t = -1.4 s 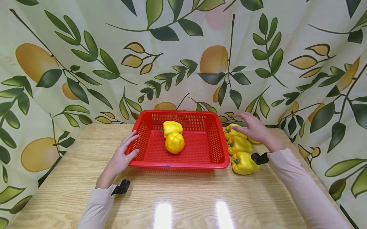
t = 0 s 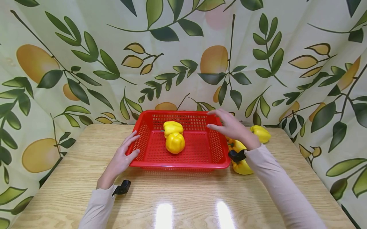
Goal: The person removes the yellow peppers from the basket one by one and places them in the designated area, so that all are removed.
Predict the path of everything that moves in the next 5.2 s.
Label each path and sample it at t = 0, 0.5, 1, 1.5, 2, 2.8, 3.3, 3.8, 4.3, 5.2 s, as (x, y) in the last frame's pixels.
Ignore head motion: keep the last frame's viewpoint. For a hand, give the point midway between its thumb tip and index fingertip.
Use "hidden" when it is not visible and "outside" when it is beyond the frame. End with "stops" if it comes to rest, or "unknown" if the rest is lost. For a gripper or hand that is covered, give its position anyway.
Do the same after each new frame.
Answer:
yellow bell pepper: (175, 143) (175, 143) (175, 143) (175, 143) (175, 143) (175, 143) (175, 143) (178, 144) (179, 145) (183, 145)
right hand: (210, 121) (200, 121) (192, 125) (186, 128) (180, 133) (176, 141) (178, 142) (179, 140) (179, 143) (184, 144)

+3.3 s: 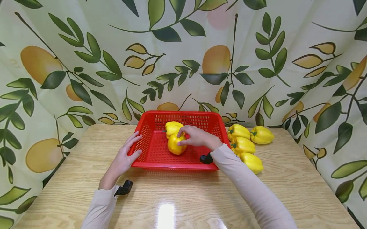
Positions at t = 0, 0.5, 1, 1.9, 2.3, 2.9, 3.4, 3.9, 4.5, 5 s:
yellow bell pepper: (177, 144) (180, 145) (181, 145) (185, 146) (189, 145) (193, 147) (195, 148) (196, 147) (196, 143) (200, 139)
right hand: (180, 143) (180, 141) (180, 144) (186, 145) (190, 145) (191, 149) (193, 149) (193, 149) (193, 145) (197, 140)

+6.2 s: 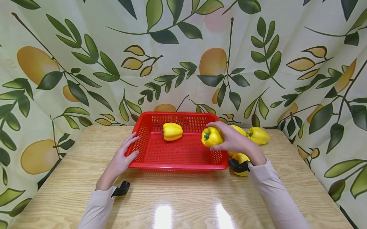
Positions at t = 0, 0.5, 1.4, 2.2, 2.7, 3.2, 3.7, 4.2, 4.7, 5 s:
yellow bell pepper: (212, 137) (220, 136) (234, 137) (250, 140) (256, 143) (261, 145) (263, 148) stops
right hand: (210, 138) (218, 136) (235, 138) (250, 141) (258, 143) (263, 145) (264, 149) stops

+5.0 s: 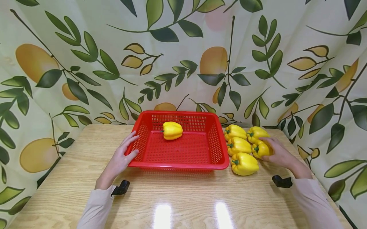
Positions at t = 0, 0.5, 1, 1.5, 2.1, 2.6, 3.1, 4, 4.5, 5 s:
right hand: (263, 150) (262, 148) (261, 145) (257, 143) (251, 139) (243, 134) (237, 131) (220, 122) (207, 121) (197, 121)

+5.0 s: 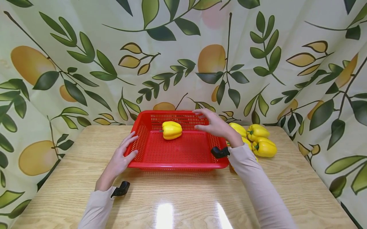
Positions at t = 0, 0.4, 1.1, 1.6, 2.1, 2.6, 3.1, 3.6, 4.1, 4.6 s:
yellow bell pepper: (171, 130) (171, 130) (171, 130) (171, 130) (170, 130) (171, 131) (172, 134) stops
right hand: (195, 120) (187, 121) (177, 128) (171, 131) (169, 130) (170, 133) (170, 135) stops

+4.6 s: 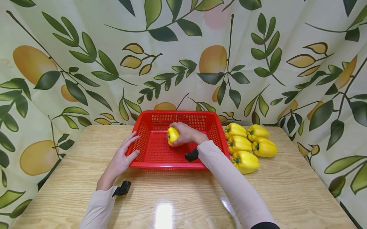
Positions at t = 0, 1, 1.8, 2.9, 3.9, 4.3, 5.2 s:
yellow bell pepper: (174, 136) (177, 131) (186, 131) (202, 134) (211, 138) (215, 140) (229, 139)
right hand: (172, 137) (175, 132) (183, 132) (198, 134) (209, 138) (213, 140) (228, 139)

